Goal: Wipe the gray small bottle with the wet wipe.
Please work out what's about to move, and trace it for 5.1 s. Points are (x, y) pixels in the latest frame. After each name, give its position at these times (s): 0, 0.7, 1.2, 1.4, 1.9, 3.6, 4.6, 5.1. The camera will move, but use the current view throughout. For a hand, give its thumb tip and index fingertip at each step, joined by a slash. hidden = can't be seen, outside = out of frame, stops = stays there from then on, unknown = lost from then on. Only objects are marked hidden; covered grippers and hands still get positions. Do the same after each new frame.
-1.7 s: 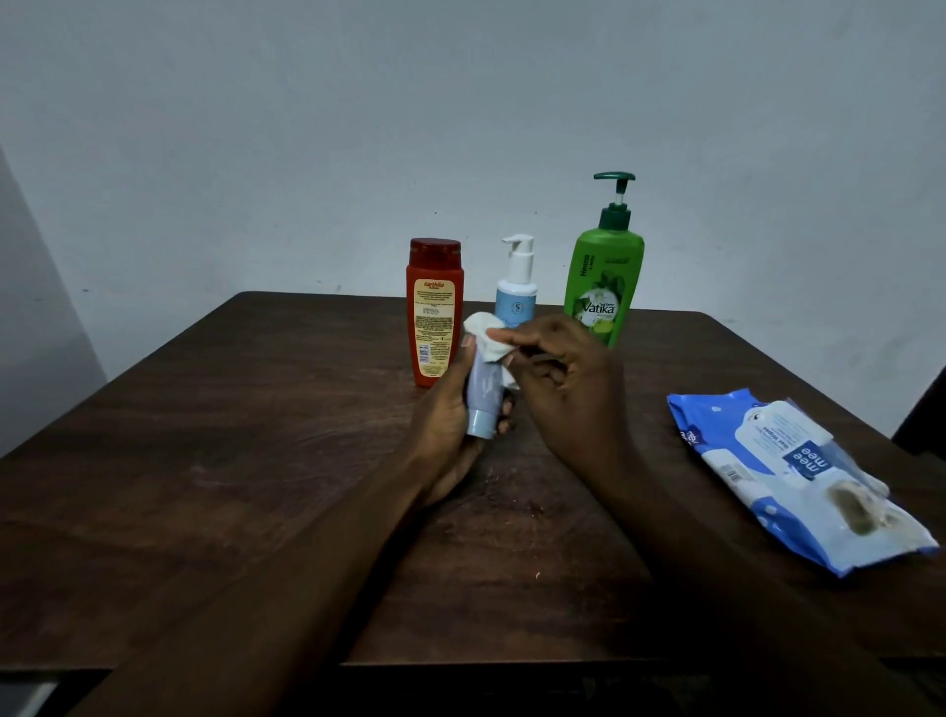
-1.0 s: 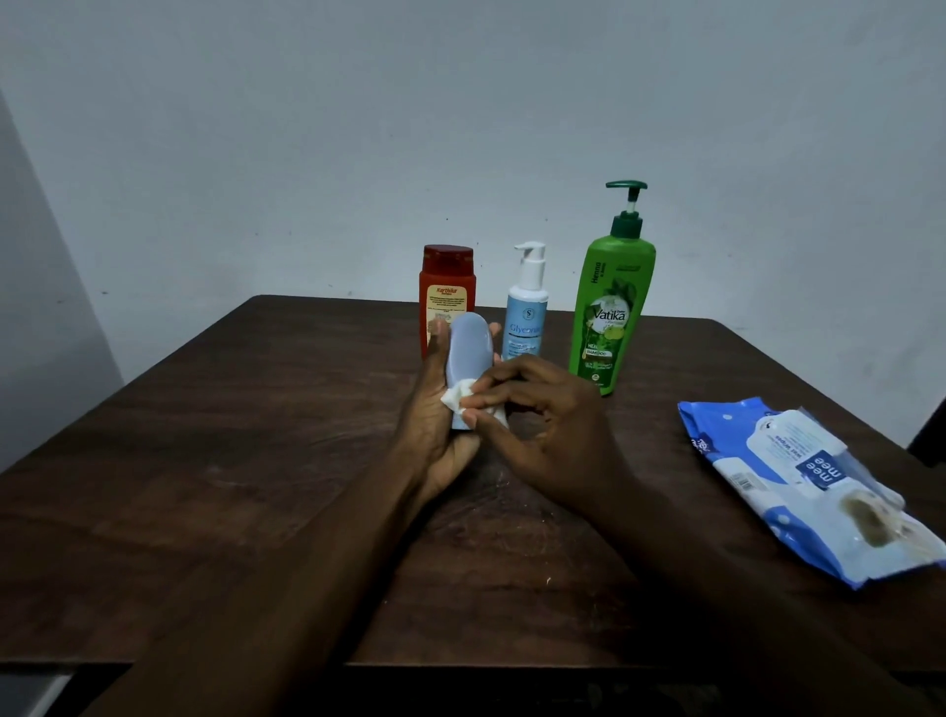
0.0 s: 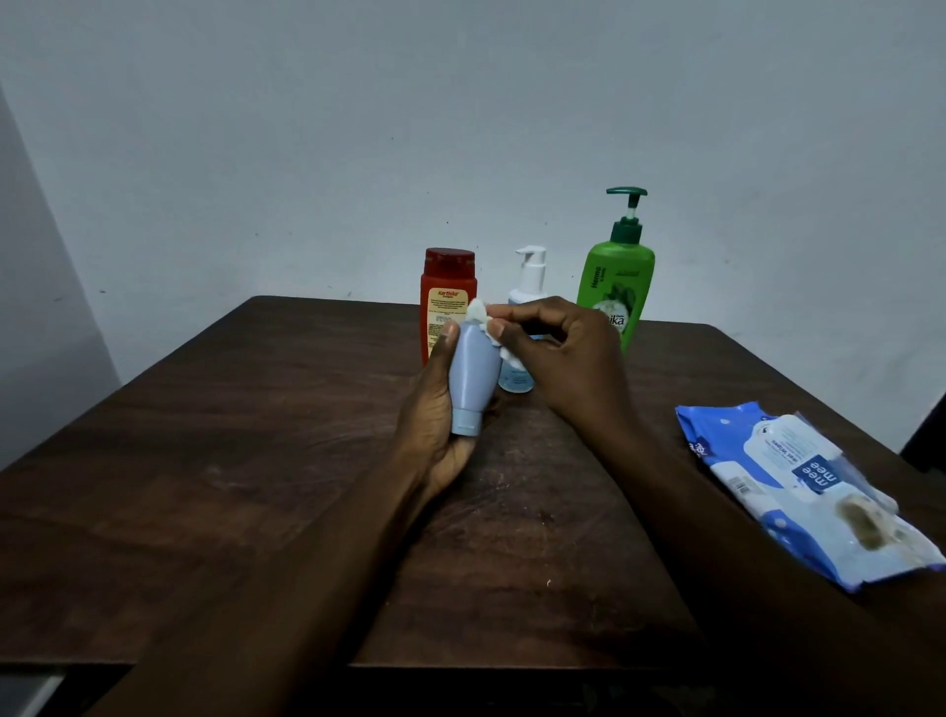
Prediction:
small gray squeeze bottle: (473, 374) (457, 370) (471, 368) (481, 370) (493, 383) (482, 386) (522, 372) (529, 376)
white wet wipe: (485, 321) (468, 416) (480, 397) (494, 374) (508, 331) (474, 337) (563, 363) (562, 345)
left hand: (455, 331)/(481, 334) (434, 333)/(471, 354) (450, 340)/(483, 352) (458, 334)/(484, 337) (472, 337)/(485, 345) (448, 354)/(505, 371) (514, 362)/(519, 336) (534, 385)/(527, 351)
right hand: (497, 322)/(497, 308) (468, 416)/(471, 396) (484, 392)/(489, 379) (501, 369)/(508, 354) (502, 313)/(494, 305) (490, 335)/(492, 319) (562, 337)/(551, 331) (558, 335)/(545, 321)

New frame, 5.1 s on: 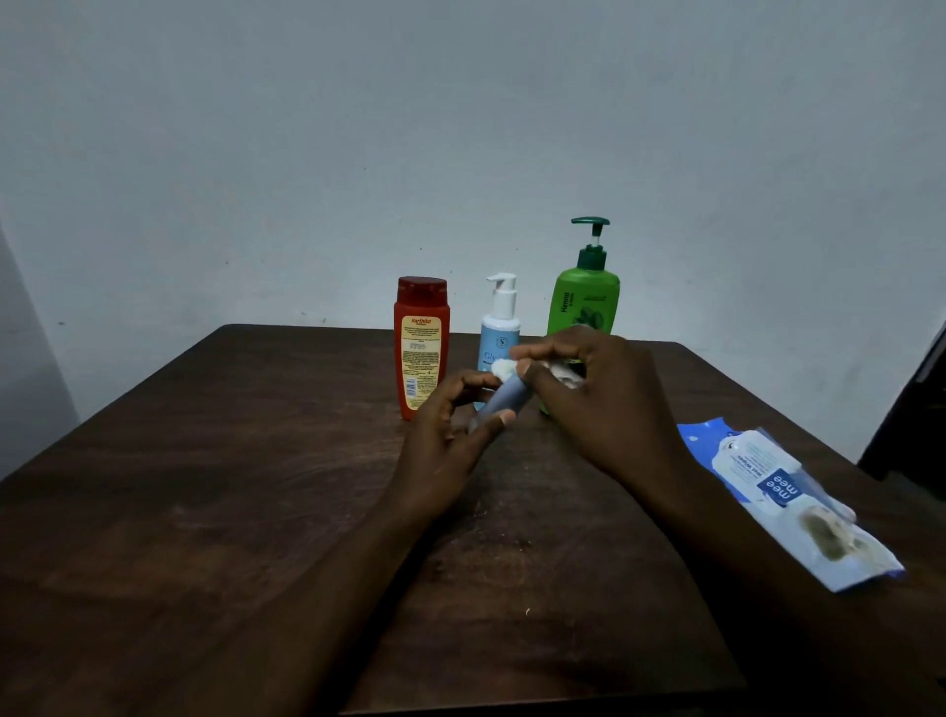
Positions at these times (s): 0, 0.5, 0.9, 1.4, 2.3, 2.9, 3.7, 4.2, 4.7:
small gray squeeze bottle: (503, 401) (504, 399) (508, 392) (521, 395) (500, 375) (496, 382) (487, 384) (503, 385) (502, 383)
white wet wipe: (532, 371) (521, 365) (555, 387) (545, 365) (511, 411) (516, 418) (504, 427) (526, 418) (515, 419)
left hand: (507, 409)/(500, 376) (506, 409)/(502, 379) (504, 401)/(503, 370) (522, 437)/(509, 375) (501, 410)/(489, 374) (497, 399)/(514, 389) (496, 384)/(519, 388) (499, 403)/(511, 388) (509, 411)/(507, 387)
right hand: (528, 361)/(515, 347) (537, 365)/(526, 342) (559, 364)/(546, 349) (548, 355)/(552, 338) (541, 431)/(524, 407) (531, 423)/(522, 405) (516, 436)/(512, 417) (538, 425)/(538, 408) (535, 430)/(530, 409)

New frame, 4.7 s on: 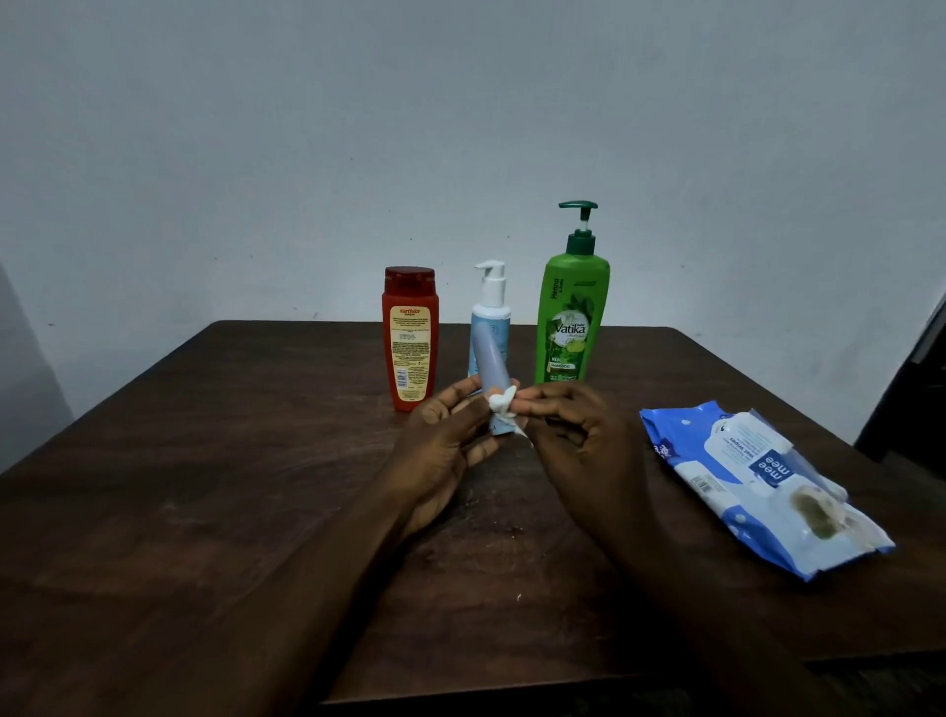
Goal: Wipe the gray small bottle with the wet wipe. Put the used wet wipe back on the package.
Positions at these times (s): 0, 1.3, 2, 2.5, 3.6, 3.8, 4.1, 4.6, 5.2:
small gray squeeze bottle: (491, 371) (480, 394) (477, 391) (476, 384) (486, 380) (479, 373) (432, 369) (347, 379) (333, 376)
white wet wipe: (504, 407) (531, 398) (528, 391) (496, 413) (531, 406) (522, 428) (508, 442) (492, 451) (484, 460)
left hand: (497, 399)/(496, 376) (487, 393)/(495, 381) (487, 392)/(494, 382) (482, 391)/(493, 383) (487, 395)/(483, 369) (487, 394)/(474, 361) (459, 378)/(446, 356) (392, 390)/(327, 363) (377, 386)/(319, 364)
right hand: (525, 418)/(519, 397) (545, 419)/(539, 374) (541, 405)/(542, 381) (523, 433)/(511, 400) (536, 417)/(530, 398) (528, 428)/(517, 413) (520, 441)/(503, 433) (507, 451)/(488, 444) (501, 456)/(483, 452)

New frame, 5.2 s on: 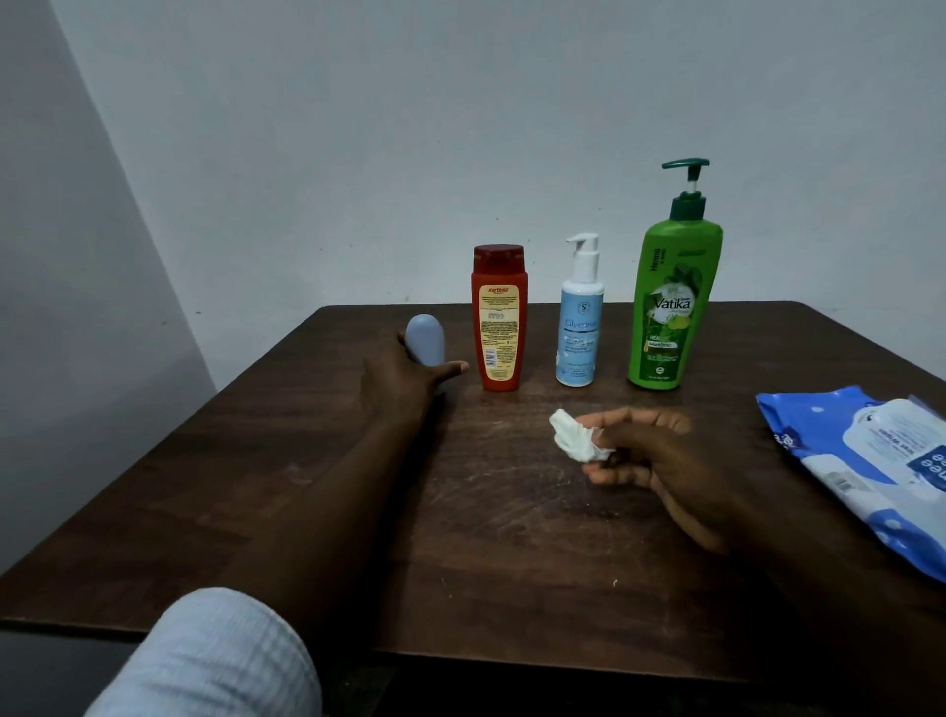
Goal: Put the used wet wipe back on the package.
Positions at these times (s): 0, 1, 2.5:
white wet wipe: (578, 439) (576, 434) (662, 425)
left hand: (468, 363)/(413, 342) (460, 323)/(417, 322) (598, 421)/(590, 411)
right hand: (596, 436)/(577, 431) (593, 434)/(577, 425) (669, 419)/(665, 403)

